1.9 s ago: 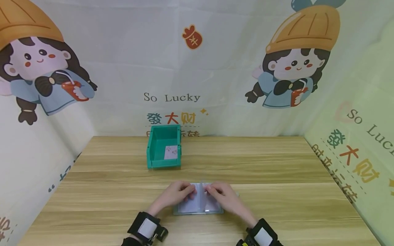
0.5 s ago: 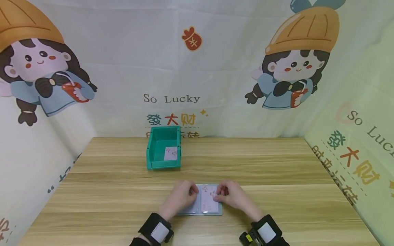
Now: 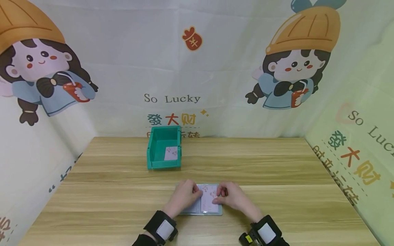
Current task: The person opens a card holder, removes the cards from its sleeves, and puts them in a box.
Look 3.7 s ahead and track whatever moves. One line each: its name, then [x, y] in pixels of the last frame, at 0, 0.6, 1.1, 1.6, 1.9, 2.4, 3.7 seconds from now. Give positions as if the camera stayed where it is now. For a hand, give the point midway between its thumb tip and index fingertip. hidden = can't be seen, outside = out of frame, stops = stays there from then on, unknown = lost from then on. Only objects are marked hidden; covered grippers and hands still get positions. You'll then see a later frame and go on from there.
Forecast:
pink patterned card: [209, 198] [208, 198] [208, 198] [208, 198] [207, 198] [206, 198] [194, 193]
left hand: [196, 190] [196, 190] [196, 190] [195, 190] [195, 190] [196, 191] [187, 183]

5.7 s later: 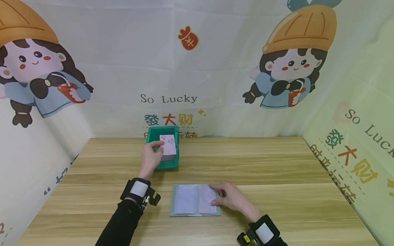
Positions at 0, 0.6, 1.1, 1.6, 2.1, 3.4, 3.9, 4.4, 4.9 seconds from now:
pink patterned card: [168, 145] [167, 145] [169, 150] [169, 153] stops
left hand: [161, 144] [160, 142] [163, 147] [164, 152] [167, 154] [195, 192] [195, 192] [195, 191] [190, 184]

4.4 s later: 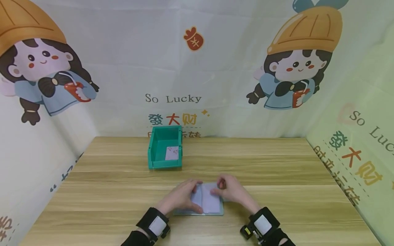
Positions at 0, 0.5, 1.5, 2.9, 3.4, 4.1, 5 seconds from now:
left hand: [198, 190] [193, 184] [193, 181] [197, 187] stops
right hand: [208, 185] [204, 186] [199, 183] [208, 188] stops

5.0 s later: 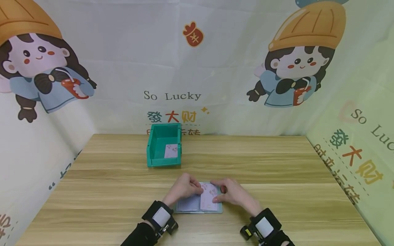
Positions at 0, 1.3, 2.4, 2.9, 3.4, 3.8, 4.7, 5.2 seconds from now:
pink patterned card: [209, 196] [208, 196] [206, 196] [201, 195] [193, 193] [184, 184] [166, 156] [166, 146]
left hand: [197, 186] [196, 186] [196, 185] [192, 185] [185, 182] [176, 173] [159, 152] [160, 144]

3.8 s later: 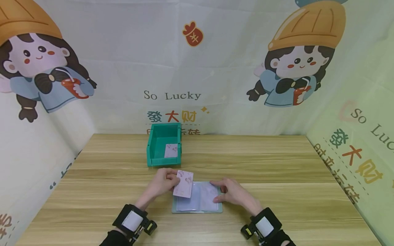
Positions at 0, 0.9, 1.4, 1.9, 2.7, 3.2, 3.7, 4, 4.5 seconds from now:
pink patterned card: [183, 184] [166, 155] [166, 146] [167, 146] [171, 149] stops
left hand: [176, 173] [159, 151] [160, 144] [162, 143] [168, 152] [168, 153] [184, 160] [199, 183] [199, 188]

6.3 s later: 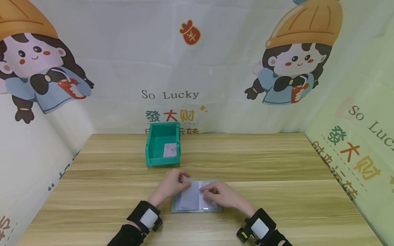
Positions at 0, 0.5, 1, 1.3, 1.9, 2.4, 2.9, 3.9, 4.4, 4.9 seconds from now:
left hand: [187, 176] [191, 180] [195, 185] [196, 185] [196, 187] stops
right hand: [198, 188] [209, 191] stops

